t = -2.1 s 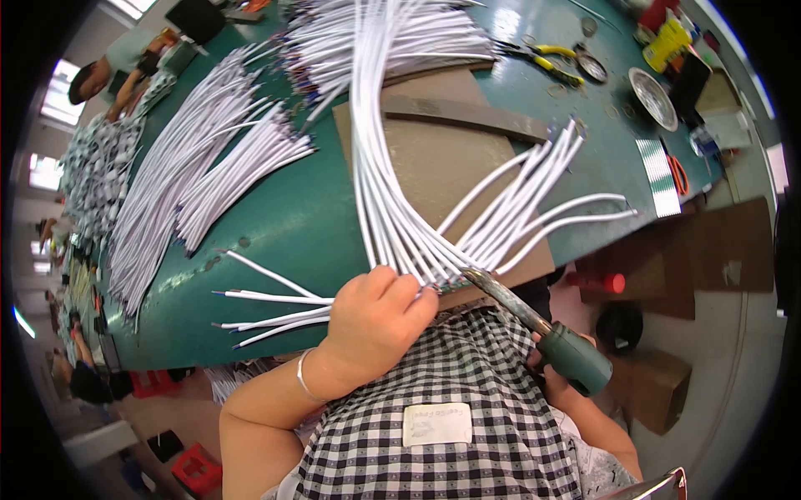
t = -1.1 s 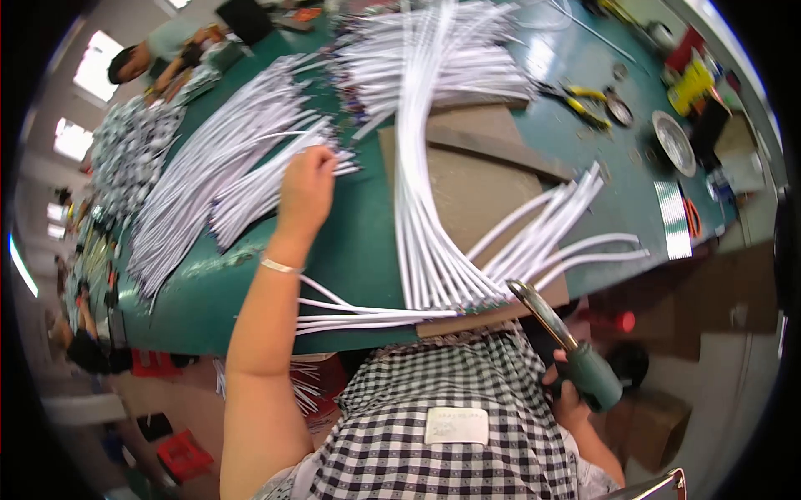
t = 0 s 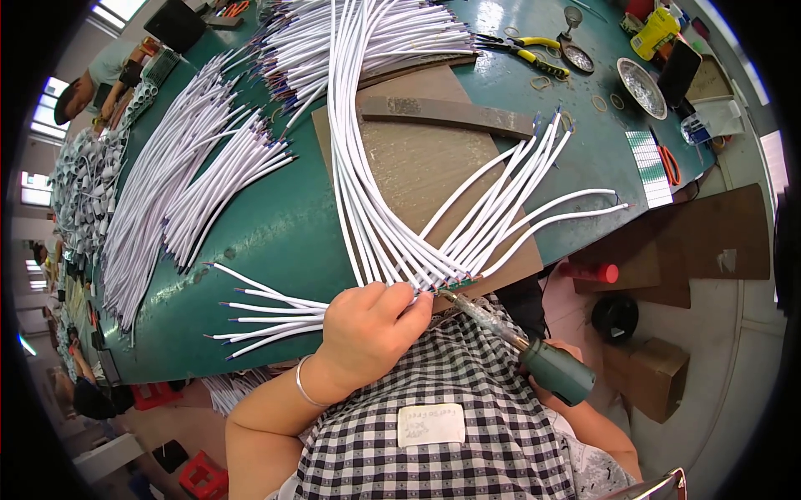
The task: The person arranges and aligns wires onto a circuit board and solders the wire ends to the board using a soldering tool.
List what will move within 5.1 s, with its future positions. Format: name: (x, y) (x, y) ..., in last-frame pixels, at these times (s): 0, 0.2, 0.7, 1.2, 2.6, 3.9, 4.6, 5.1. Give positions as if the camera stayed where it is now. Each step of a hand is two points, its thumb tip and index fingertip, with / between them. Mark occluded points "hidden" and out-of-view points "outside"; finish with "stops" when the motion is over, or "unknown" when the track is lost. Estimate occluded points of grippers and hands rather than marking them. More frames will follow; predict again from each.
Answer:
green soldering gun: (542, 359) (540, 358) (536, 359) (534, 362) (586, 323) (573, 355) (551, 364) (543, 362)
short white cable: (313, 327) (313, 327) (313, 327) (315, 327) (296, 332) stops
short white cable: hidden hidden hidden hidden (181, 210) (310, 295) (316, 299) (316, 298)
left hand: (415, 313)/(424, 300) (416, 311)/(424, 301) (414, 309)/(421, 300) (414, 309)/(420, 300) outside (412, 310)/(433, 295) (423, 310)/(432, 294) (427, 305)/(432, 291)
right hand: (523, 372)/(530, 358) (520, 373)/(526, 359) (518, 373)/(523, 354) (517, 376)/(520, 358) (567, 346)/(560, 308) (548, 366)/(545, 353) (531, 376)/(535, 362) (519, 384)/(525, 362)

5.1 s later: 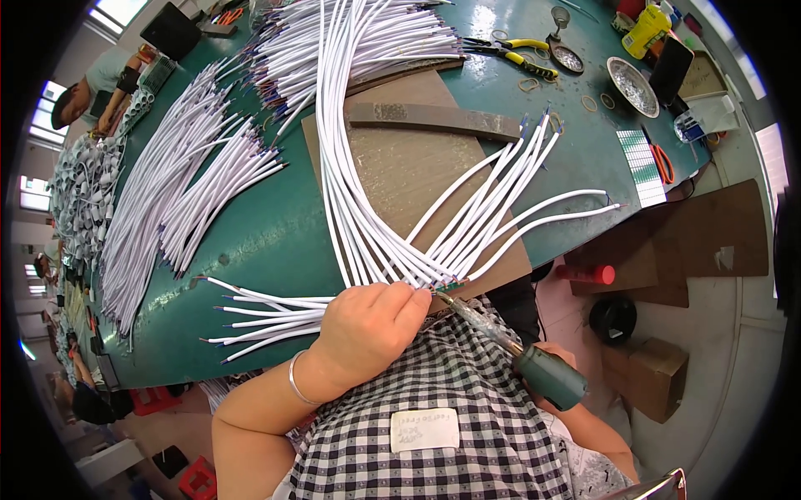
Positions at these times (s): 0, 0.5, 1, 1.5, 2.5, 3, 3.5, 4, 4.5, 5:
green soldering gun: (536, 365) (533, 363) (533, 366) (529, 365) (573, 306) (552, 224) (598, 256) (597, 274) (575, 319) (559, 362)
short white cable: hidden hidden hidden hidden hidden hidden (203, 213) (237, 213) (295, 328) (316, 324)
right hand: (512, 387)/(518, 365) (508, 382)/(518, 364) (521, 389)/(526, 371) (516, 387)/(528, 364) (533, 340)/(533, 295) (523, 281)/(518, 213) (578, 299)/(578, 248) (570, 316)/(553, 265) (555, 358)/(532, 304) (536, 382)/(534, 361)

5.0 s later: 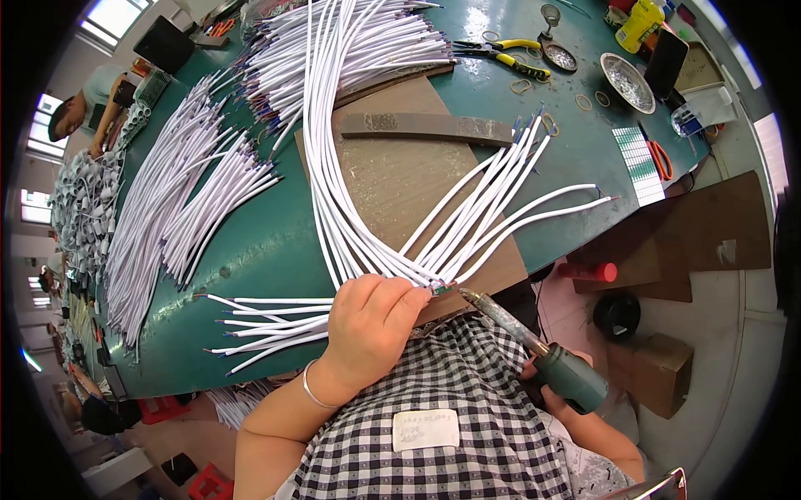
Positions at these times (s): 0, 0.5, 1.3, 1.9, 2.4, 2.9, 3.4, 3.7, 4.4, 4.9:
green soldering gun: (558, 365) (552, 364) (543, 365) (537, 359) (535, 360) (532, 362) (535, 362) (532, 361) (545, 362) (561, 350)
right hand: (535, 385)/(533, 365) (530, 379)/(529, 371) (517, 375)/(522, 366) (513, 375)/(516, 368) (513, 372)/(517, 363) (515, 378)/(519, 370) (517, 376)/(519, 369) (516, 377)/(518, 369) (520, 377)/(520, 359) (535, 354)/(530, 346)

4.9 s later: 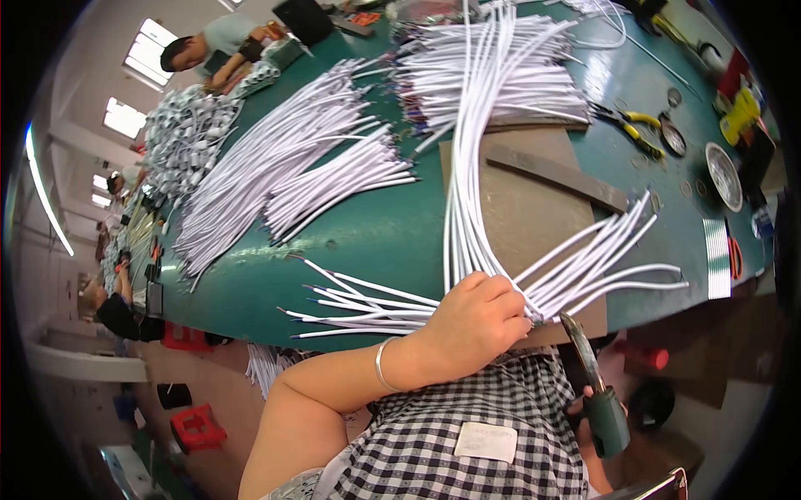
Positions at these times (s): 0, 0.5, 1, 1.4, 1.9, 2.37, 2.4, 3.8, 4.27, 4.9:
green soldering gun: (603, 407) (608, 401) (601, 408) (592, 421) (598, 414) (634, 341) (636, 328) (601, 259) (623, 304) (627, 356)
short white cable: (340, 195) (326, 204) (419, 251) (431, 329) (432, 328) (458, 279) (456, 279) (433, 291) (434, 296) (428, 317)
left hand: (510, 330)/(514, 324) (389, 173)/(385, 169) (476, 274)/(486, 264) (505, 339)/(522, 326) (511, 334)/(531, 321) (511, 326)/(529, 315) (509, 326)/(528, 315) (503, 323)/(515, 314) (505, 330)/(520, 318) (504, 327)/(527, 318)
right hand: (582, 404)/(577, 397) (585, 410)/(584, 387) (576, 411)/(577, 408) (572, 422)/(571, 420) (575, 421)/(575, 404) (615, 374)/(602, 341) (618, 361)/(602, 326) (594, 304)/(584, 263) (603, 341)/(597, 296) (607, 388)/(593, 349)

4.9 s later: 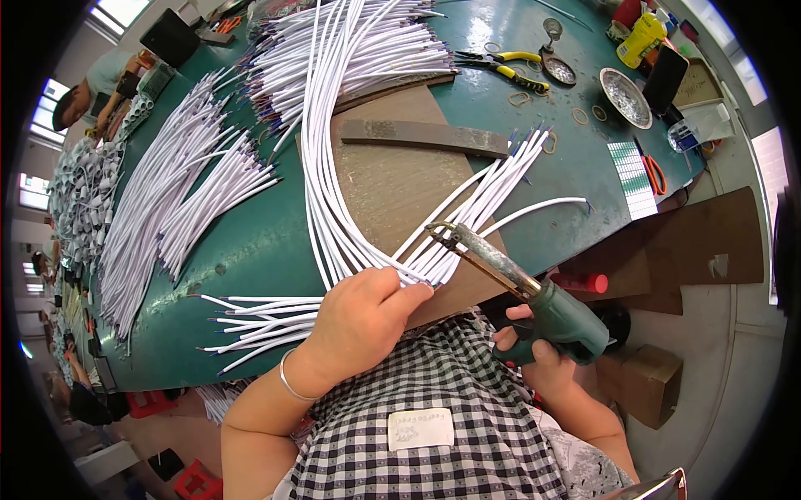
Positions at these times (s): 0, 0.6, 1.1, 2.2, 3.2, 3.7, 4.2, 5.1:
green soldering gun: (553, 306) (559, 356) (538, 372) (551, 262) (535, 225) (532, 215) (536, 231) (536, 244)
short white cable: (309, 321) (309, 318) (309, 320) (320, 298) (326, 298) (331, 297) (320, 296) (323, 291)
left hand: (405, 307)/(426, 292) (410, 316)/(428, 305) (408, 308)/(414, 302) (424, 289)/(425, 282) (436, 290)/(425, 281) (437, 283)/(436, 272) (434, 301)/(434, 281) (423, 303)/(430, 292)
right hand: (537, 346)/(514, 306) (534, 379)/(522, 357) (513, 383)/(517, 376) (543, 300)/(517, 266) (529, 264)/(506, 241) (526, 256)/(505, 226) (518, 284)/(509, 226) (515, 299)/(519, 232)

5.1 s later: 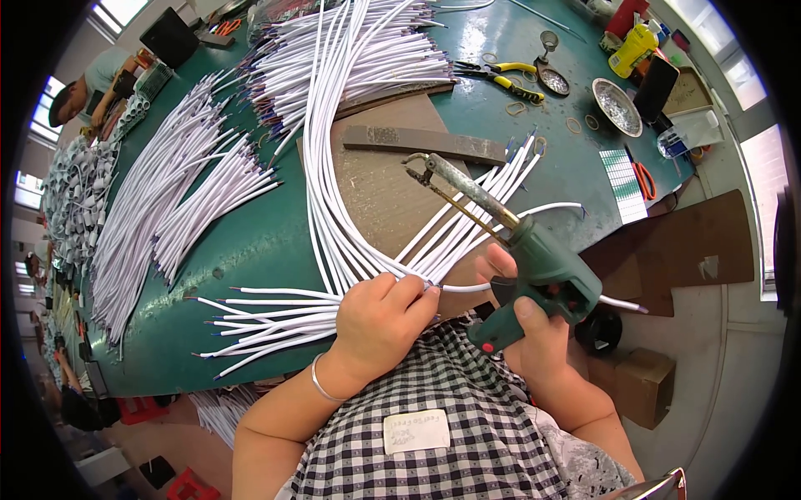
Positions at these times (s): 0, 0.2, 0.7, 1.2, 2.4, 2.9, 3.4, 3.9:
green soldering gun: (536, 247) (531, 221) (514, 250) (491, 260) hidden (499, 244) (538, 352) (520, 365)
left hand: (424, 307)/(431, 296) (425, 306)/(431, 295) (420, 307)/(429, 293) (408, 319)/(416, 303) (413, 313)/(421, 300) (414, 311)/(420, 299) stops
right hand: (517, 300)/(518, 237) (516, 273)/(515, 215) (503, 300)/(488, 245) (479, 314)/(474, 248) unknown

